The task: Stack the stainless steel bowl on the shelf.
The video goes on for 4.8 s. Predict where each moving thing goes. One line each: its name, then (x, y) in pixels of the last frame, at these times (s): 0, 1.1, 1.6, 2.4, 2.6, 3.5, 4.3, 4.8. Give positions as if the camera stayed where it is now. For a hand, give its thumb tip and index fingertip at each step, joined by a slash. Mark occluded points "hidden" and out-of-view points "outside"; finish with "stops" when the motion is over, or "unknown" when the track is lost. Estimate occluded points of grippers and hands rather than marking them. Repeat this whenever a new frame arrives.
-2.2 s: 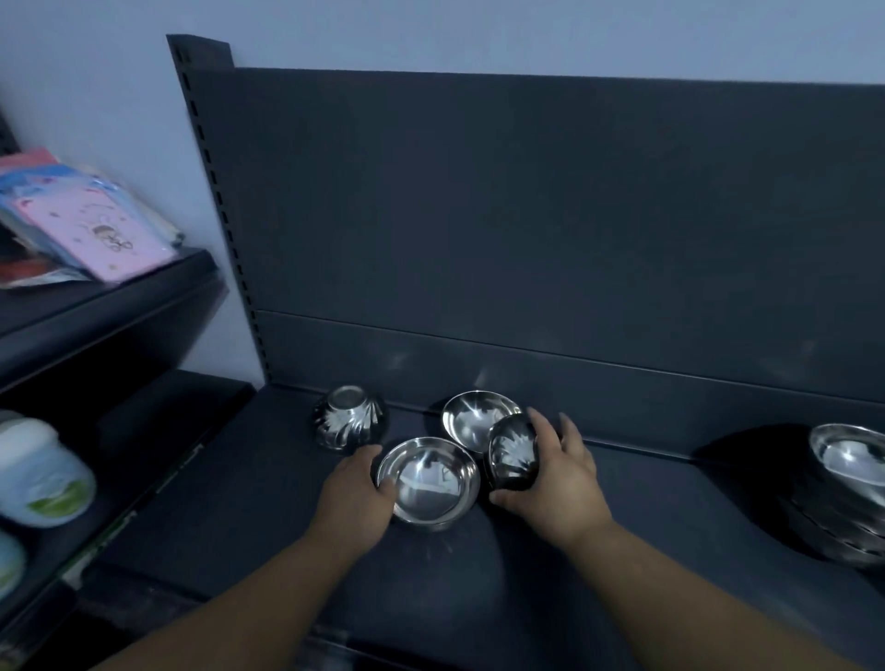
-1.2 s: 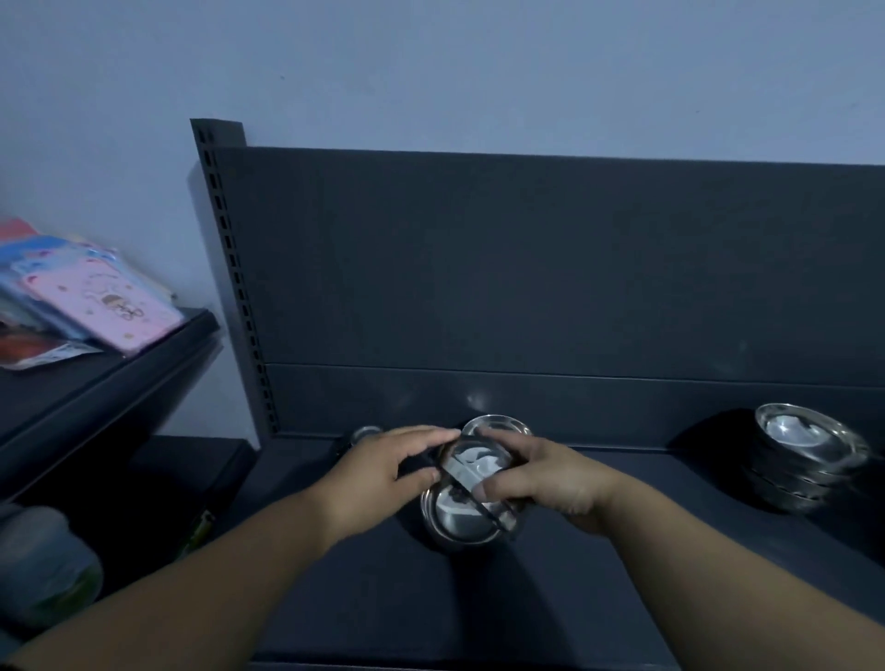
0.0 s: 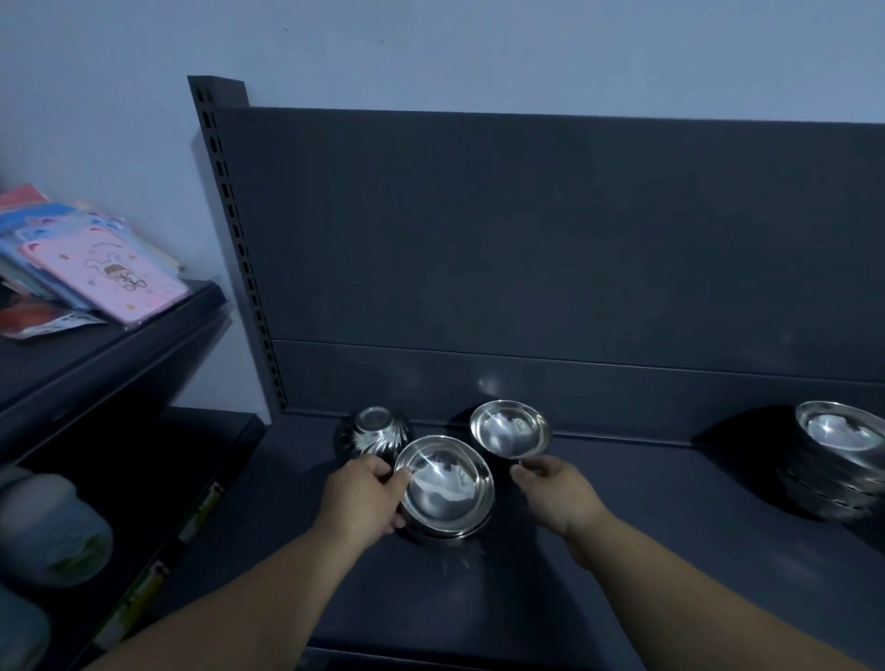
stainless steel bowl: (444, 484) (448, 504) (448, 504) (448, 504) (448, 504) (448, 504) hidden hidden
stainless steel bowl: (510, 430) (465, 420) (458, 468) (453, 466) (453, 466) (453, 466) hidden hidden
stainless steel bowl: (373, 433) (382, 432) (383, 437) (429, 401) (453, 389) (460, 461) (502, 484) outside
left hand: (405, 470)/(401, 481) (386, 442)/(362, 404) (393, 457)/(372, 408) (431, 406)/(408, 376) (432, 372)/(414, 369) (417, 443)/(416, 429) (448, 456)/(457, 437) outside/(849, 644)
right hand: (511, 468)/(512, 466) (500, 409)/(495, 431) (498, 439)/(490, 454) (456, 408)/(452, 363) (488, 380)/(472, 362) (498, 432)/(499, 459) (566, 469)/(529, 478) outside

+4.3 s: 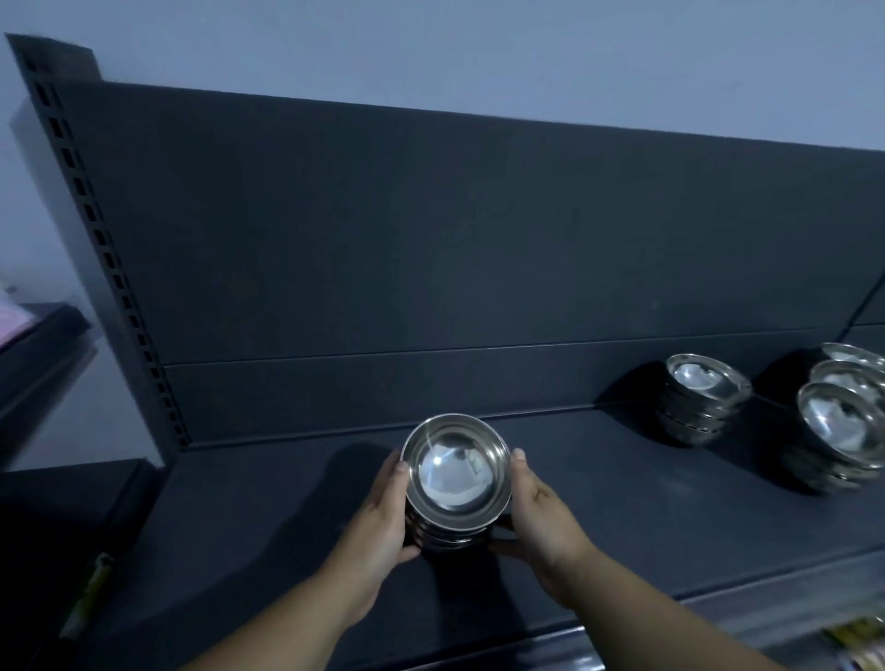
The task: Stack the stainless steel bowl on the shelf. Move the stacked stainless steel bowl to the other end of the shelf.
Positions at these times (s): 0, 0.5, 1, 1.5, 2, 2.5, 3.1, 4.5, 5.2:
stainless steel bowl: (455, 475) (737, 566) outside outside outside outside outside outside outside
left hand: (404, 458)/(407, 438) (749, 565)/(748, 532) outside outside outside outside outside outside outside
right hand: (514, 447)/(478, 463) (854, 572)/(809, 560) outside outside outside outside outside outside outside

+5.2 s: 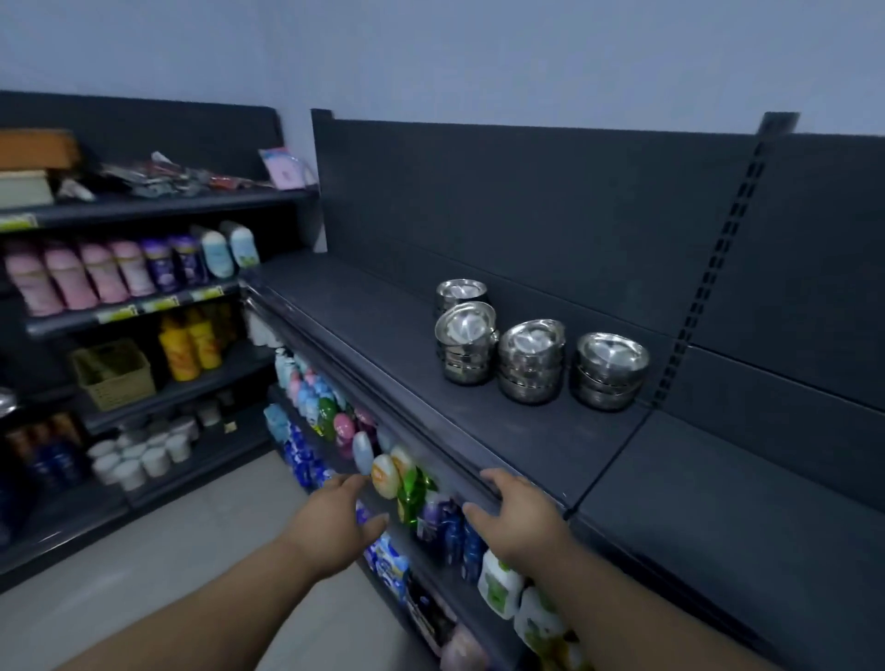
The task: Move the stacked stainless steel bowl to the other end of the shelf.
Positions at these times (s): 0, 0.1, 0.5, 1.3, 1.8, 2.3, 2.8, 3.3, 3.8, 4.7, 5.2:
stack of steel bowls: (466, 342) (466, 342) (466, 342) (451, 332) (515, 389) outside outside outside outside outside outside
left hand: (389, 513)/(367, 468) (387, 470)/(366, 433) (419, 369)/(402, 351) (437, 316)/(443, 326) (497, 379)/(505, 374) outside outside outside outside outside/(667, 649) (423, 592)/(386, 520)
right hand: (465, 498)/(482, 464) (459, 458)/(475, 433) (460, 388)/(487, 372) (453, 308)/(478, 341) (527, 393)/(535, 404) outside unknown

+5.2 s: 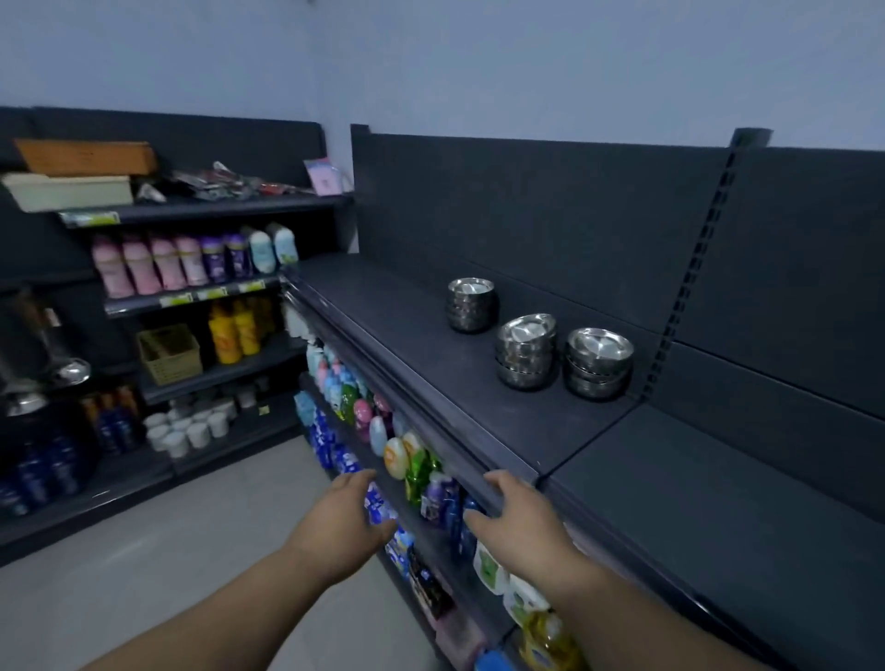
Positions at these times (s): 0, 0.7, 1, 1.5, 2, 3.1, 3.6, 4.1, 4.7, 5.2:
stack of steel bowls: (470, 304) (470, 304) (470, 304) (473, 303) (459, 298) (496, 535) outside outside outside outside
left hand: (398, 514)/(375, 460) (425, 351)/(414, 328) (417, 319)/(415, 301) (441, 310)/(443, 289) (433, 310)/(452, 291) (459, 513)/(506, 490) outside outside outside outside
right hand: (468, 504)/(480, 475) (441, 355)/(458, 341) (448, 326)/(475, 316) (462, 320)/(487, 309) (438, 310)/(467, 304) (431, 521)/(506, 572) outside outside unknown

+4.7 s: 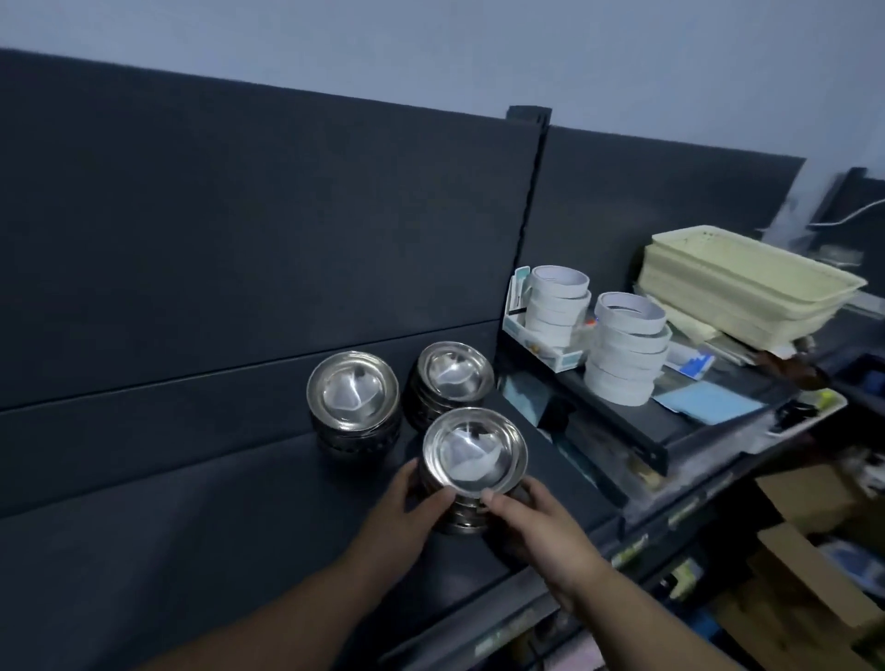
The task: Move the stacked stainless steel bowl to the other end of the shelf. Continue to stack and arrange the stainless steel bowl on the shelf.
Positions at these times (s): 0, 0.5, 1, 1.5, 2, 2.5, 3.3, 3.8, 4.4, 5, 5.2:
stack of steel bowls: (473, 465) (494, 437) (503, 433) stops
stack of steel bowls: outside outside outside outside outside hidden hidden hidden (266, 633) (246, 444) (236, 433)
left hand: (459, 489)/(442, 461) (487, 488)/(450, 448) outside unknown
right hand: (480, 493)/(493, 467) (503, 491)/(517, 464) outside unknown

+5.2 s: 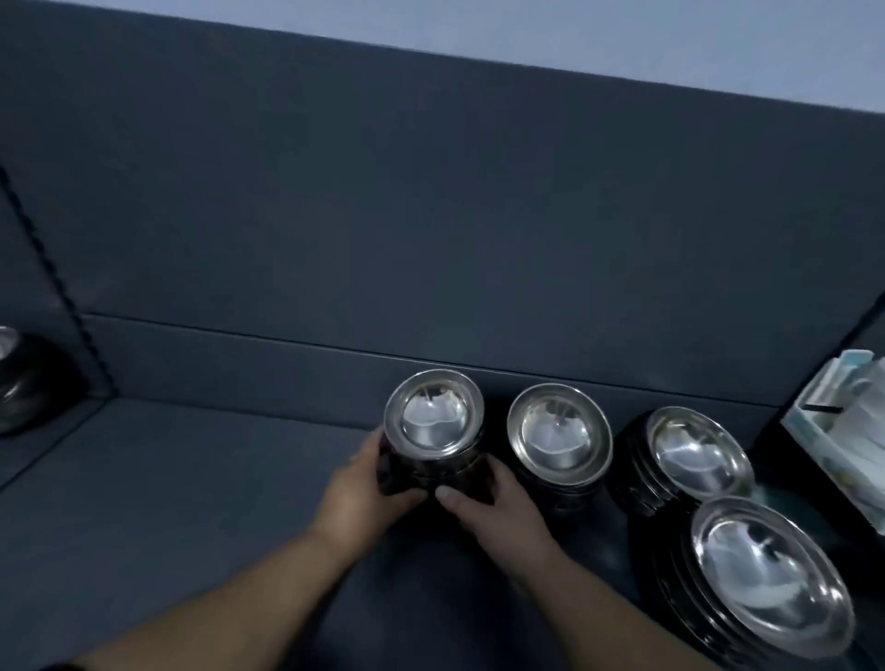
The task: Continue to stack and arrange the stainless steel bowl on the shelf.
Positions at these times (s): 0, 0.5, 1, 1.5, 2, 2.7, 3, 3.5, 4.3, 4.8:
stack of steel bowls: (14, 376) (14, 376) (14, 376) (14, 376) (14, 376) (6, 383) (1, 385) (66, 417) (311, 541) (306, 545)
left hand: (425, 499)/(401, 427) (329, 592)/(298, 523) outside outside outside outside outside outside/(31, 400) (229, 649)/(243, 520) (229, 633)/(254, 509)
right hand: (434, 496)/(456, 461) (402, 585)/(433, 533) outside outside outside outside/(28, 382) outside/(17, 391) outside/(89, 428) (284, 643)/(337, 552) (267, 658)/(343, 530)

